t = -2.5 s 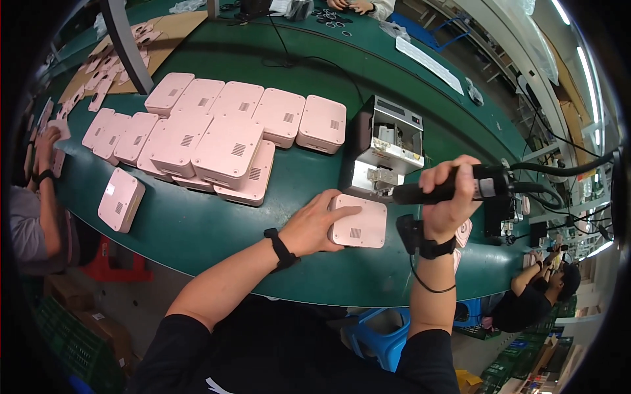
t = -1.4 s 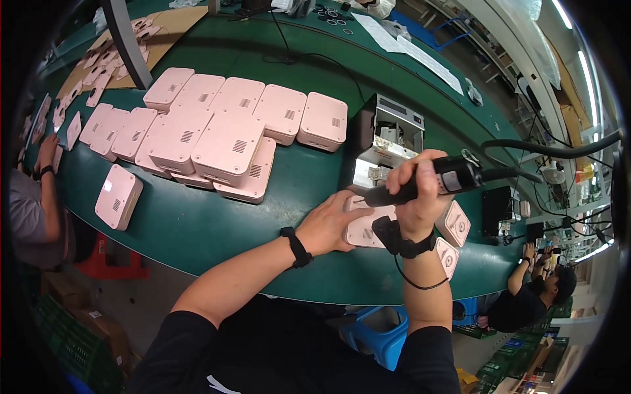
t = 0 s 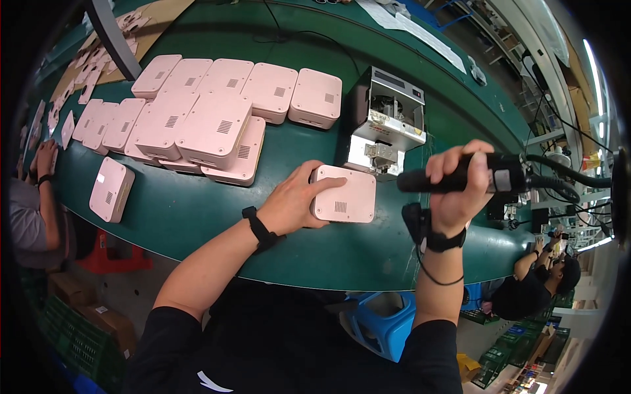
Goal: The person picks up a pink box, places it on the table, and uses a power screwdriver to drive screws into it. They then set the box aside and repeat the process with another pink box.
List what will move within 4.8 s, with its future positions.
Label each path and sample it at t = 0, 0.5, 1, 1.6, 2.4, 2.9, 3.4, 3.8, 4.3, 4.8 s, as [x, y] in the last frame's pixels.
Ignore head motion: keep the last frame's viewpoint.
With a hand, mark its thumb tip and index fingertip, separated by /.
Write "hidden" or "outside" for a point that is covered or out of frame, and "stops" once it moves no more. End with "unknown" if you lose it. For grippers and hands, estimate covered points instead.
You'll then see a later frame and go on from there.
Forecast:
black power screwdriver: [463, 175] [449, 198] [419, 220] [449, 161] [389, 212] [482, 297] [478, 292] [316, 225] [293, 222] [297, 224]
pink box: [343, 194] [343, 193] [343, 194] [342, 195] [337, 191] [384, 232] [492, 143] stops
pink box: [465, 209] [465, 209] [465, 209] [465, 209] [465, 209] [465, 209] [465, 209] [465, 209] [452, 132] [463, 121]
pink box: [452, 245] [452, 245] [452, 245] [452, 245] [452, 245] [452, 245] [452, 245] [447, 244] [430, 156] [433, 101]
left hand: [323, 221]/[343, 182] [325, 219]/[344, 181] [326, 220]/[345, 182] [325, 220]/[345, 182] [325, 219]/[346, 182] [367, 223]/[363, 218] [435, 266]/[444, 243] [310, 283]/[309, 266] [293, 277]/[292, 261] [303, 282]/[297, 267]
right hand: [475, 154]/[465, 148] [463, 179]/[448, 170] [419, 213]/[414, 197] [462, 138]/[453, 135] [350, 206]/[364, 186] [487, 305]/[471, 274] [490, 286]/[476, 269] [426, 270]/[463, 229] [409, 166]/[436, 142] [426, 86]/[449, 96]

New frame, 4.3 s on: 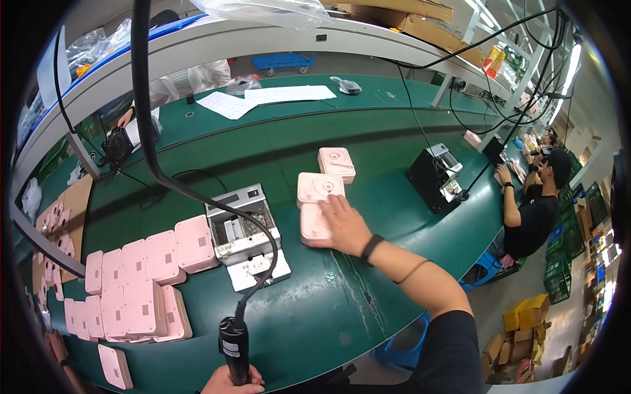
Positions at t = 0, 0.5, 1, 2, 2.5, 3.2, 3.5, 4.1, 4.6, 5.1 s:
black power screwdriver: [236, 350] [232, 354] [268, 364] [284, 250] [280, 275] [291, 271] [278, 266] [268, 272] [291, 265] [275, 274]
pink box: [115, 366] [115, 366] [115, 366] [254, 330] [254, 321] [255, 322] [265, 317] [264, 317] [277, 317] [279, 311]
pink box: [321, 188] [334, 162] [230, 261] hidden hidden hidden hidden hidden hidden hidden
pink box: [319, 224] [295, 168] [231, 258] [231, 258] [231, 258] [231, 258] [231, 258] [231, 258] [231, 258] hidden
left hand: [261, 388]/[254, 377] [261, 392]/[253, 382] outside/[263, 378] [258, 357]/[244, 326] [256, 347]/[242, 316] [257, 343]/[244, 314] [267, 340]/[256, 309] [267, 339]/[256, 309] [275, 337]/[269, 308] [279, 331]/[273, 300]
right hand: [313, 242]/[324, 201] [284, 157]/[312, 145] [258, 361]/[246, 341] [266, 226]/[271, 223] [263, 256]/[265, 254] [273, 248]/[277, 245] [260, 244]/[263, 241] [254, 257]/[256, 252] [277, 245]/[275, 245] [263, 250]/[258, 247]

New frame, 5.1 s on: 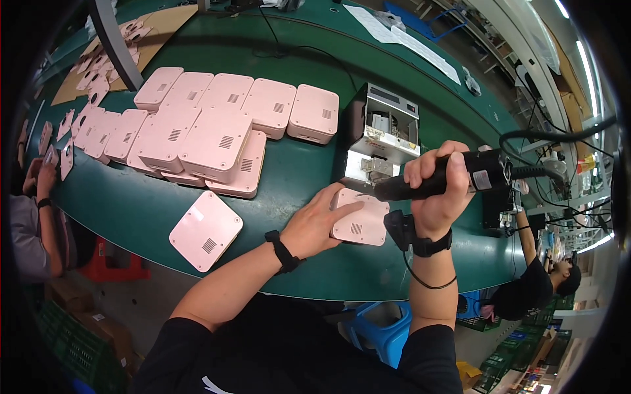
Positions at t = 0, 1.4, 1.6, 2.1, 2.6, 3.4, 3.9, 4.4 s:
black power screwdriver: [444, 177] [449, 159] [448, 191] [433, 222] [456, 173] [412, 228] [456, 177] [400, 226]
pink box: [359, 218] [336, 210] [335, 208] stops
left hand: [341, 238]/[363, 205] [318, 234]/[334, 199] stops
right hand: [455, 153]/[441, 149] [463, 139]/[449, 138] [464, 167]/[448, 164] [440, 206]/[430, 200] [467, 150]/[456, 146] [416, 218]/[405, 206] [476, 159]/[463, 150] [420, 215]/[396, 198]

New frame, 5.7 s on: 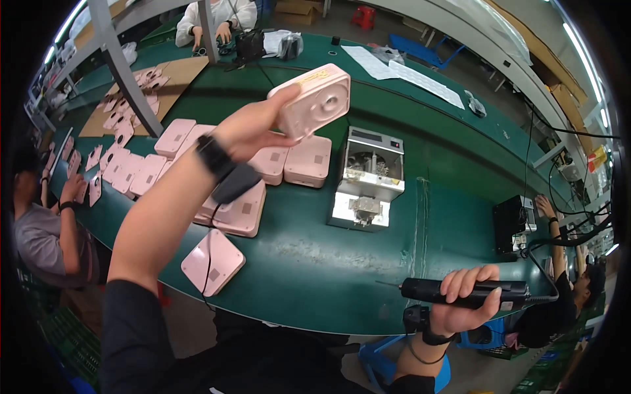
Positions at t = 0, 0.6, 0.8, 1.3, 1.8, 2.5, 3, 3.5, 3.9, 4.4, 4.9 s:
black power screwdriver: [463, 293] [453, 295] [437, 282] [412, 238] [420, 193] [417, 213] [427, 207] [400, 203] [393, 202] [442, 220] [459, 253]
pink box: [312, 101] [337, 123] stops
pink box: [213, 262] [213, 262] [213, 262] [273, 274] [336, 251] [338, 250] [339, 251] [341, 250] [342, 251] [337, 249] [337, 252]
left hand: [300, 92]/[308, 110] [284, 190]/[284, 166] [233, 287]/[219, 256] [260, 305]/[265, 273] [315, 275]/[334, 247] [317, 274]/[336, 246] [318, 273]/[336, 247] [320, 272]/[339, 245] [320, 274]/[339, 246] [312, 285]/[329, 243] [339, 94]/[321, 108]
right hand: [504, 292]/[485, 278] [481, 291]/[466, 280] [463, 270]/[448, 261] [415, 217]/[414, 215] [424, 169]/[419, 171] [416, 193]/[414, 195] [424, 180]/[418, 183] [402, 181]/[397, 180] [390, 184]/[387, 183] [464, 202]/[449, 198] [469, 236]/[462, 238]

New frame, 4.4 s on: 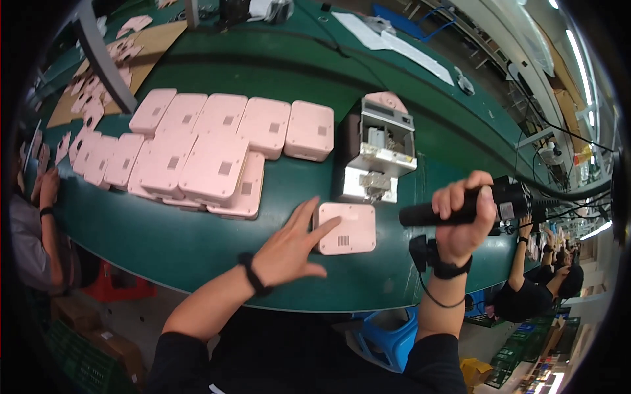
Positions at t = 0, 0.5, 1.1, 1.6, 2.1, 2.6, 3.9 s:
black power screwdriver: [465, 206] [466, 232] [454, 229] [440, 234] [431, 262] [461, 196] [440, 186]
pink box: [345, 228] [344, 230] [344, 230] [344, 230] [344, 230] [347, 228] [350, 240]
thin black cable with bundled section: [333, 46] [333, 46] outside [201, 95] [282, 82] stops
left hand: [325, 268]/[342, 224] [345, 64]/[320, 77] outside [189, 52]/[231, 63] [319, 174]/[316, 157] [328, 263]/[339, 220] [326, 263]/[343, 234]
right hand: [487, 191]/[471, 185] [475, 216]/[467, 218] [452, 216]/[451, 217] [439, 216]/[436, 219] [432, 244]/[431, 245] [466, 172]/[458, 169] [448, 161]/[436, 160]

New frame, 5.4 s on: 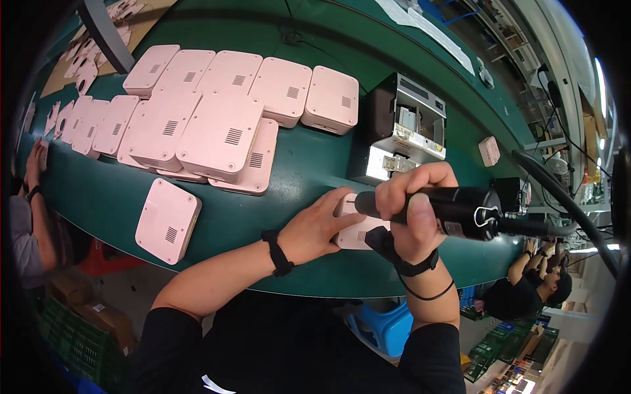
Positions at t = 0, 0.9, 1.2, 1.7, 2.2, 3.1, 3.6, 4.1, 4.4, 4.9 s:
black power screwdriver: [429, 208] [485, 174] [487, 172] [483, 228] [462, 242] [527, 127] [524, 122] [526, 124] [529, 127] [462, 210]
pink box: [359, 223] [357, 207] [357, 207] [357, 208] [358, 210] [359, 212] [358, 211] [360, 211] [361, 209] [399, 211]
left hand: [336, 245]/[363, 217] [329, 232]/[351, 200] unknown
right hand: [416, 197]/[414, 180] [492, 153]/[482, 147] [493, 148]/[482, 145] [499, 211]/[486, 200] [463, 236]/[457, 224] [548, 112]/[536, 107] [545, 105]/[532, 102] [540, 105]/[532, 103] [544, 110]/[537, 107] [472, 188]/[467, 193]

